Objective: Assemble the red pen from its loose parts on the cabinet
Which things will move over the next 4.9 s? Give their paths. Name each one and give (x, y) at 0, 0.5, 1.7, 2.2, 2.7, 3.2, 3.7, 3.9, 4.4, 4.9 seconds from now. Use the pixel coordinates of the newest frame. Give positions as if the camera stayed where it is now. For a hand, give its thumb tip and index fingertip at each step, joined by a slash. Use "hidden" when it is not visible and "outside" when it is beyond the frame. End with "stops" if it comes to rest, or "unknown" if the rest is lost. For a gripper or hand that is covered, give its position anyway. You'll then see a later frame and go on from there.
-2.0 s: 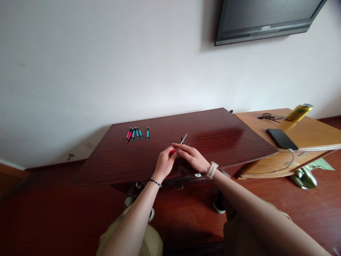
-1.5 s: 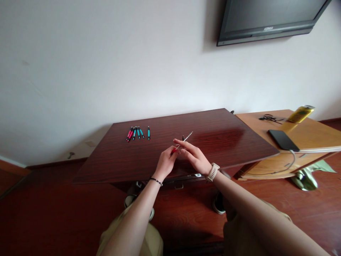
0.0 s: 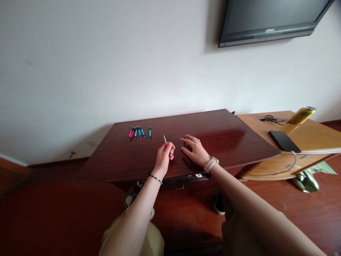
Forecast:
red pen barrel: (166, 145) (164, 145) (177, 148) (177, 149) (176, 148) (177, 148) (178, 149) (179, 149) (174, 146) (175, 143)
thin pen refill: (165, 139) (160, 139) (182, 142) (182, 143) hidden hidden hidden hidden hidden hidden
black pen grip with silver tip: (185, 137) hidden (191, 131) (188, 134) (181, 140) (182, 142) (184, 143) (184, 144) (185, 145) (186, 142)
left hand: (173, 143)/(174, 149) (170, 142)/(171, 148) (181, 148)/(182, 154) (182, 148)/(182, 155) (181, 148)/(181, 154) (181, 148)/(182, 155) (183, 149)/(183, 156) (183, 150)/(183, 155) (175, 147)/(173, 144) (168, 145)/(166, 143)
right hand: (182, 148)/(181, 140) (182, 146)/(180, 140) (192, 134)/(196, 127) (189, 137)/(193, 129) (181, 143)/(186, 134) (181, 145)/(184, 139) (183, 147)/(184, 142) (184, 148)/(184, 143) (187, 146)/(187, 144) (189, 143)/(189, 141)

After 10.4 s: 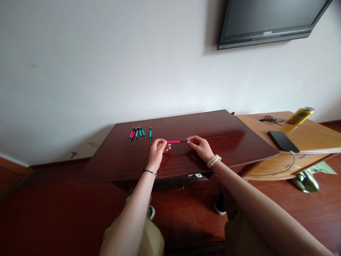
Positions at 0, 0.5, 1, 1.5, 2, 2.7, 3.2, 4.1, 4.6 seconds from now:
right hand: (187, 143)/(187, 141) (188, 141)/(187, 140) (187, 141)/(188, 140) (189, 139)/(191, 146) (188, 140)/(188, 143) (189, 139)/(191, 148) (187, 143)/(188, 143) stops

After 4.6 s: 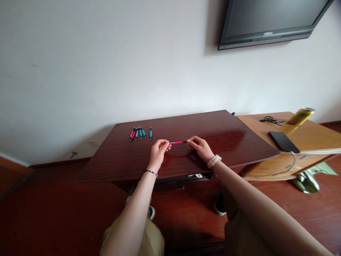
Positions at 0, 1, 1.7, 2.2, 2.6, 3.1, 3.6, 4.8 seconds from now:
red pen barrel: (176, 143) (182, 142) (182, 141) (183, 140) (182, 142) (192, 138) (205, 134) (207, 127)
black pen grip with silver tip: (185, 142) (191, 136) (190, 134) (185, 131) (182, 133) (190, 131) (203, 129) (204, 123)
left hand: (169, 143)/(168, 143) (176, 148)/(175, 147) (176, 147)/(176, 148) (180, 154)/(181, 152) (180, 155)/(180, 155) (180, 157)/(182, 159) (178, 160)/(179, 162) (176, 158)/(177, 160)
right hand: (188, 141)/(189, 144) (186, 142)/(185, 139) (182, 143)/(182, 143) (183, 142)/(180, 140) (182, 144)/(179, 143) (192, 141)/(192, 140) (205, 136)/(207, 136) (205, 127)/(209, 127)

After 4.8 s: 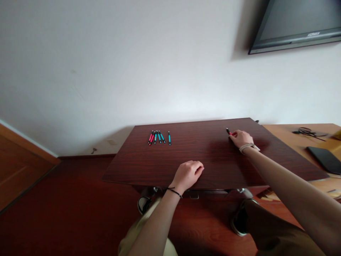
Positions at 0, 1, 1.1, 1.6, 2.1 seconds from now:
red pen barrel: (231, 135) (249, 131) stops
black pen grip with silver tip: (228, 131) (245, 127) stops
right hand: (230, 135)/(233, 136) (246, 131)/(251, 134) (247, 132)/(252, 134) (253, 134)/(256, 136) (255, 138)/(258, 140)

